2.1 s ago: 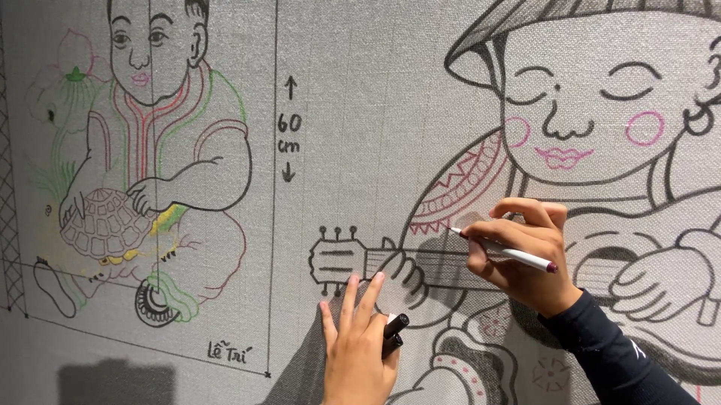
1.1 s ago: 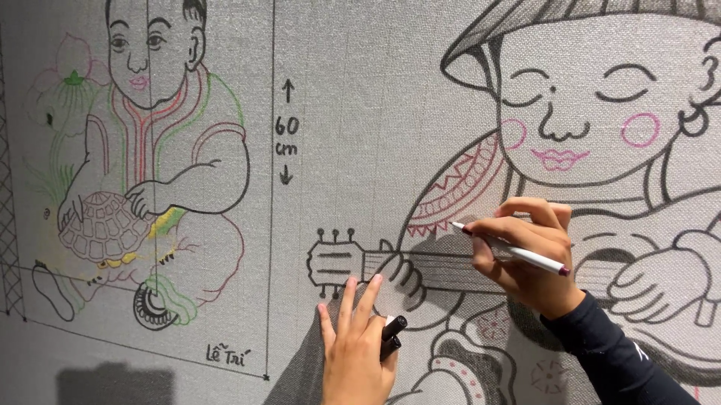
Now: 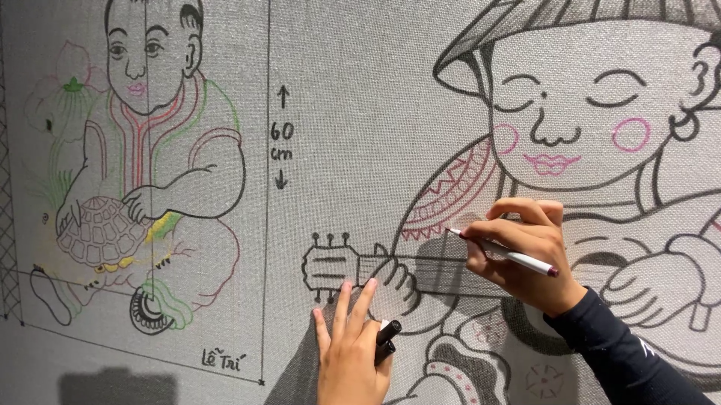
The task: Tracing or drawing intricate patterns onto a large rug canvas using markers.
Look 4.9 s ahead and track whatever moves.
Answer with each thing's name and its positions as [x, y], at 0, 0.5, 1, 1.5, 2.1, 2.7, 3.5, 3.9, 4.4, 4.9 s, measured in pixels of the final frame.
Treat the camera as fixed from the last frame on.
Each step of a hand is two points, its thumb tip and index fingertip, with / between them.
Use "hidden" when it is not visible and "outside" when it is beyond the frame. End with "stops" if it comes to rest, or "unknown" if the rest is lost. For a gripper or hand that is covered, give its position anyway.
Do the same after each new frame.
white marker with maroon ends: [504, 252] [497, 251] [504, 248] [506, 251] [504, 247] [504, 247] [522, 244] [513, 250] stops
right hand: [463, 248]/[468, 234] [458, 252]/[464, 233] [464, 245]/[471, 229] [459, 255]/[470, 233] [463, 246]/[469, 229] [460, 252]/[469, 231] [477, 237]/[482, 222] [473, 241]/[474, 224] stops

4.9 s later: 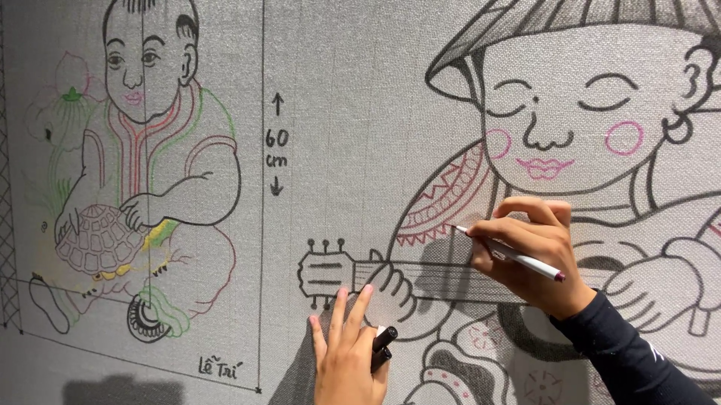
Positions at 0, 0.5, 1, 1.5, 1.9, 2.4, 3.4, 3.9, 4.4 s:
white marker with maroon ends: [509, 252] [513, 254] [511, 252] [510, 253] [510, 252] [506, 248] [509, 252] [523, 242] [512, 248]
right hand: [471, 246]/[472, 233] [471, 247]/[475, 234] [469, 247]/[475, 232] [464, 249]/[474, 235] [463, 253]/[475, 234] [463, 248]/[473, 229] [464, 251]/[474, 233] [480, 239]/[486, 218] [476, 245]/[477, 225]

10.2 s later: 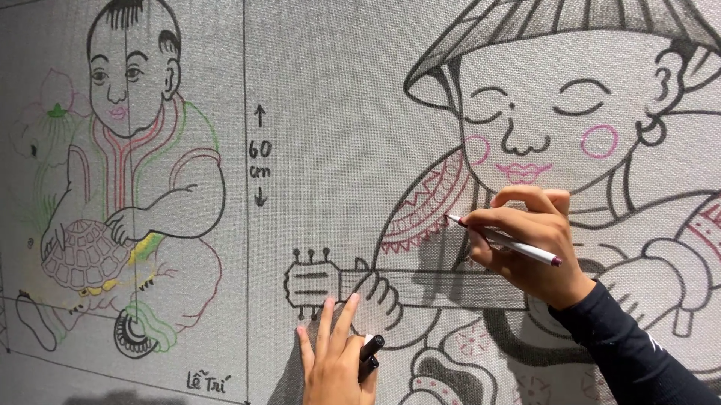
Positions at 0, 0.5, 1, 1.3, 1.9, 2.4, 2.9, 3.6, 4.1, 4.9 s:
white marker with maroon ends: [504, 240] [503, 237] [517, 236] [512, 233] [515, 234] stops
right hand: [465, 241]/[470, 222] [463, 240]/[469, 223] [477, 235]/[482, 220] [473, 231]/[478, 216] [474, 234]/[480, 220] [481, 236]/[482, 223] [480, 235]/[480, 223] [480, 235]/[480, 223] [481, 234]/[480, 222] [474, 229]/[480, 210]

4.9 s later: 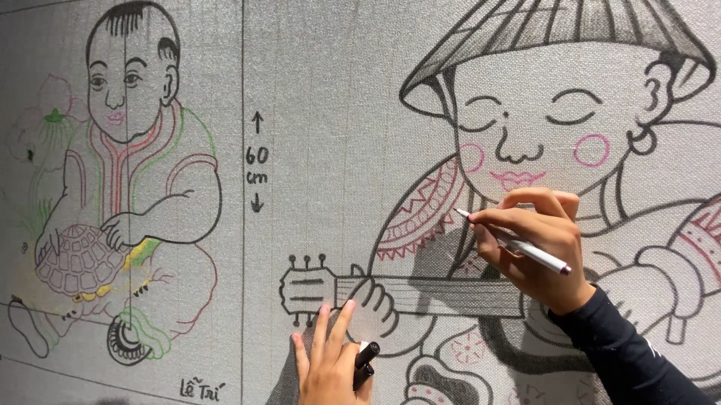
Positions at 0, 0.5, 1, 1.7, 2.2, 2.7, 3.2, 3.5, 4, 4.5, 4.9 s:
right hand: [471, 236]/[477, 218] [467, 237]/[473, 221] [471, 236]/[476, 222] [480, 229]/[482, 217] [481, 231]/[482, 219] [479, 231]/[482, 219] [480, 229]/[481, 218] [477, 225]/[479, 215] [480, 223]/[479, 213] stops

